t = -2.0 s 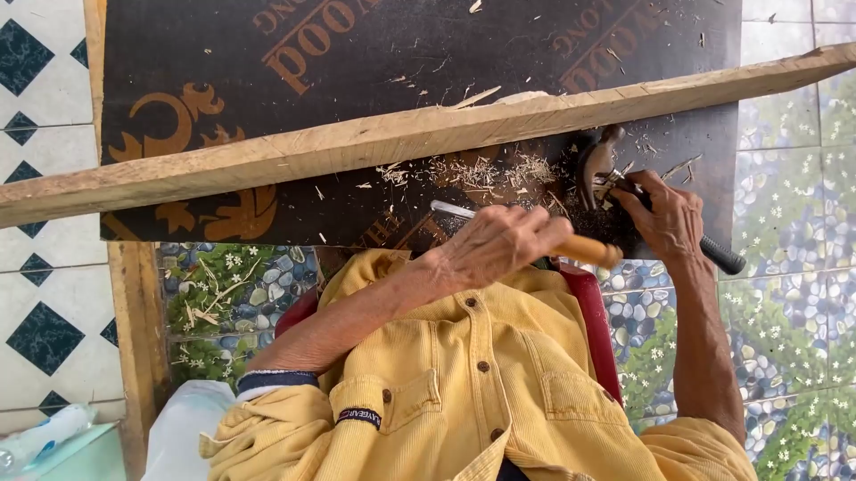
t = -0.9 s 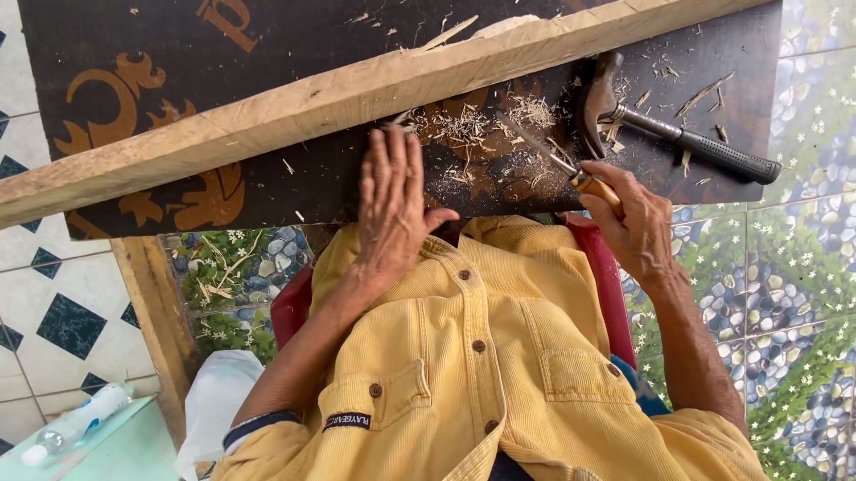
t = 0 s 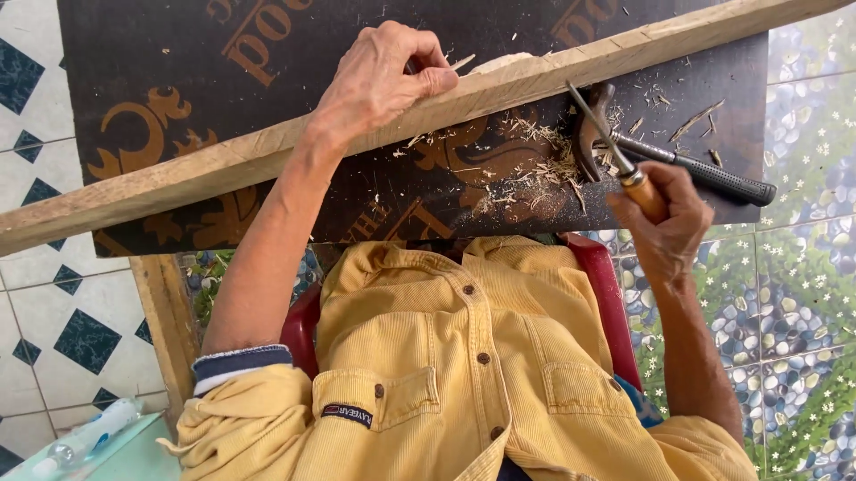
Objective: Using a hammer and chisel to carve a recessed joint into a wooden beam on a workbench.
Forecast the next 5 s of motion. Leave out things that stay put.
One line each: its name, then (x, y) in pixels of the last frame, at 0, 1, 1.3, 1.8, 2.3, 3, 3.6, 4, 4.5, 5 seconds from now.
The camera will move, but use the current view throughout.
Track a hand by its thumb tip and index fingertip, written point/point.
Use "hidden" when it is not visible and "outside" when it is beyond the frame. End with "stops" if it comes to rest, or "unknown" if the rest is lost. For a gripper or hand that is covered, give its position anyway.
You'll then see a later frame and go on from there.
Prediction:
wooden-handled chisel: (619, 160) (576, 9) (579, 5) (584, 20) (583, 50) (569, 88) (559, 106) (555, 44) (574, 135) (542, 174)
long wooden beam: (415, 114) (415, 114) (415, 114) (415, 114) (404, 116) (416, 141) (413, 146) (400, 95) (405, 99) (412, 97)
thin pale wood splinter: (457, 64) (493, 157) (502, 171) (389, 223) hidden hidden hidden hidden hidden hidden
left hand: (459, 78)/(442, 87) (485, 163)/(486, 150) (483, 176)/(491, 164) (378, 234)/(385, 217) (582, 249)/(594, 182) (402, 175)/(375, 138) (395, 169)/(391, 158) (384, 138)/(366, 125) (409, 94)/(387, 54) (405, 84)/(392, 37)
right hand: (617, 186)/(641, 173) (563, 34)/(584, 20) (564, 37)/(585, 20) (567, 40)/(584, 24) (560, 62)/(590, 34) (555, 127)/(580, 93) (547, 139)/(570, 101) (536, 79)/(562, 61) (572, 167)/(583, 149) (556, 198)/(563, 170)

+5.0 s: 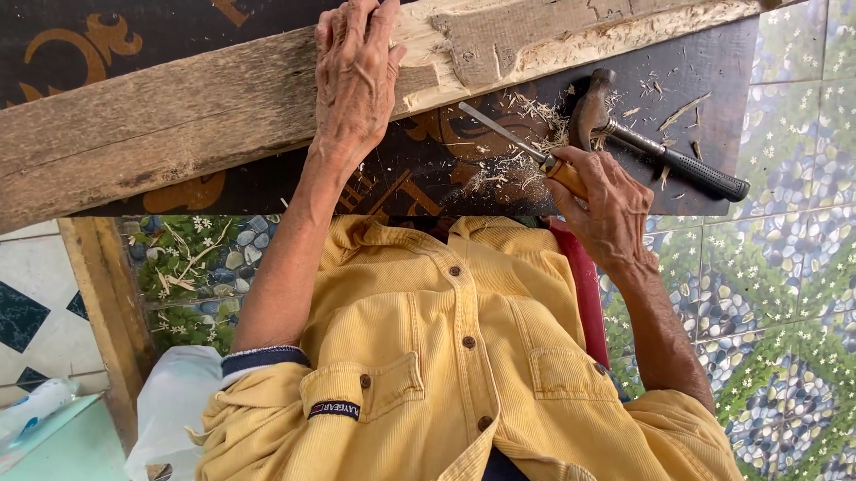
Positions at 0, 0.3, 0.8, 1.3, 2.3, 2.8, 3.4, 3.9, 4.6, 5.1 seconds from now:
wooden-handled chisel: (538, 156) (535, 159) (499, 165) (504, 176) (402, 40) (401, 46) (452, 36) (449, 24) (475, 52) (463, 21)
left hand: (397, 46)/outside (429, 79)/(438, 37) (518, 207)/(536, 178) (527, 205)/(558, 197) (422, 57)/outside (425, 63)/(391, 9) (460, 55)/(470, 17) (480, 36)/(475, 24) (504, 64)/(505, 59) (496, 23)/(481, 31)
right hand: (550, 182)/(559, 153) (553, 180)/(554, 165) (529, 194)/(513, 178) (541, 204)/(528, 178) (625, 141)/(637, 126) stops

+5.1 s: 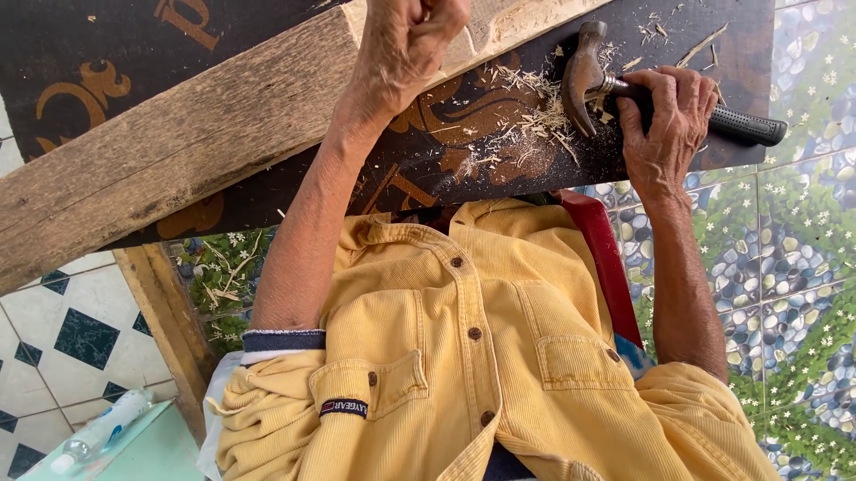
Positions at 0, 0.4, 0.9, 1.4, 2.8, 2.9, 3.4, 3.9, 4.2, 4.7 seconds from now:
wooden-handled chisel: (420, 7) (398, 11) (373, 15) (316, 33) (328, 42) (323, 60) (288, 110) (295, 108) (312, 77) (340, 59)

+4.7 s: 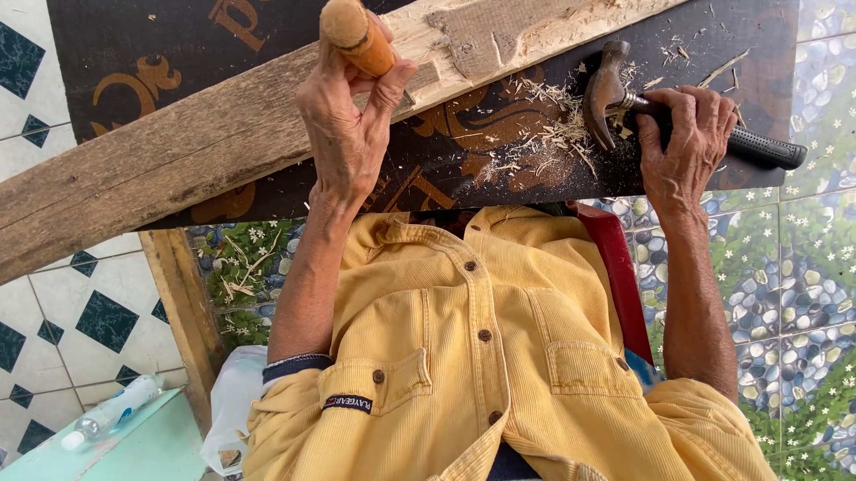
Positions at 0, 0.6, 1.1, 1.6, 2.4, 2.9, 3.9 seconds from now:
wooden-handled chisel: (374, 56) (393, 42) (386, 31) (335, 36) (352, 37) (366, 39) (398, 23)
left hand: (412, 66)/(383, 35) (434, 58)/outside (418, 32)/outside (298, 3)/(308, 2) (390, 32)/outside (412, 37)/(377, 5) (445, 11)/(407, 44)

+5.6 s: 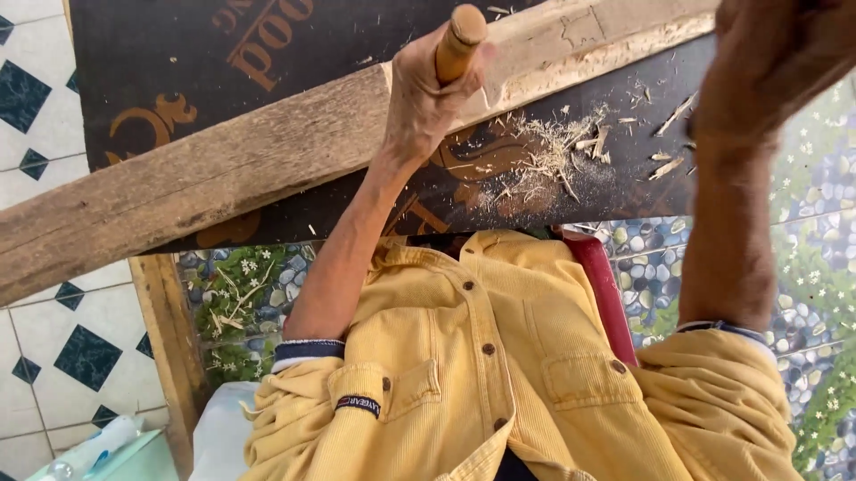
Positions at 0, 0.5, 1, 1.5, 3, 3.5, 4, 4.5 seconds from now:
wooden-handled chisel: (452, 61) (447, 61) (433, 63) (441, 64) (428, 86) (433, 79) (438, 81) (314, 123)
claw hammer with black grip: (698, 123) (584, 37) (748, 88) (663, 127) (720, 132) (701, 116) (571, 65) (568, 154)
left hand: (481, 60)/(471, 71) (482, 58)/(468, 64) (475, 56)/(443, 79) (471, 70)/(468, 59) (470, 74)/(452, 82) (462, 84)/(455, 72) (464, 75)/(458, 87) (345, 111)/(332, 113)
right hand: outside/(730, 26) (546, 45)/(537, 12) outside/(714, 53) outside/(680, 41) (773, 53)/(738, 79) outside/(715, 46) (572, 59)/(569, 73) (554, 155)/(560, 156)

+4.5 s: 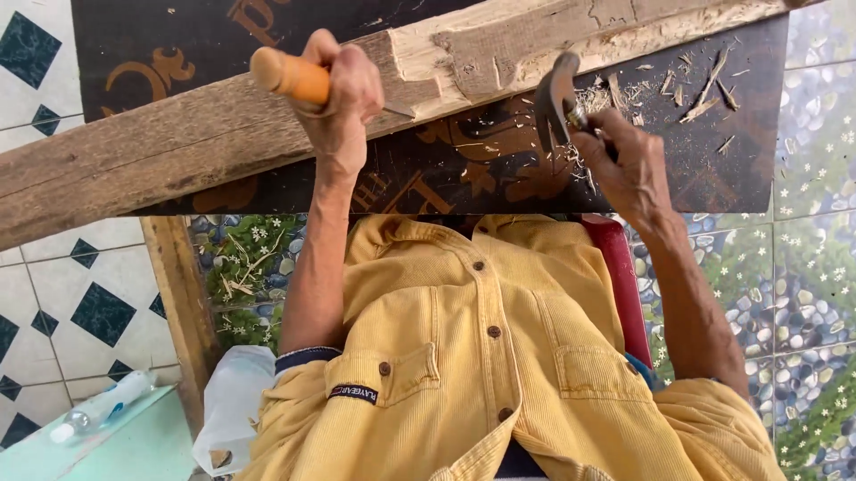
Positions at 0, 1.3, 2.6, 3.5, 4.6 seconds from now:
wooden-handled chisel: (328, 88) (356, 55) (462, 59) (345, 79) (399, 68)
claw hammer with black grip: (595, 134) (577, 166) (584, 43) (596, 174) (595, 153)
left hand: (361, 76)/(347, 78) (402, 50)/(400, 55) (482, 56)/(488, 45) (393, 69)/(377, 71) (440, 59)/(429, 71)
right hand: (580, 134)/(586, 135) (551, 161)/(556, 151) (604, 46)/(596, 56) (565, 169)/(576, 163) (580, 148)/(585, 142)

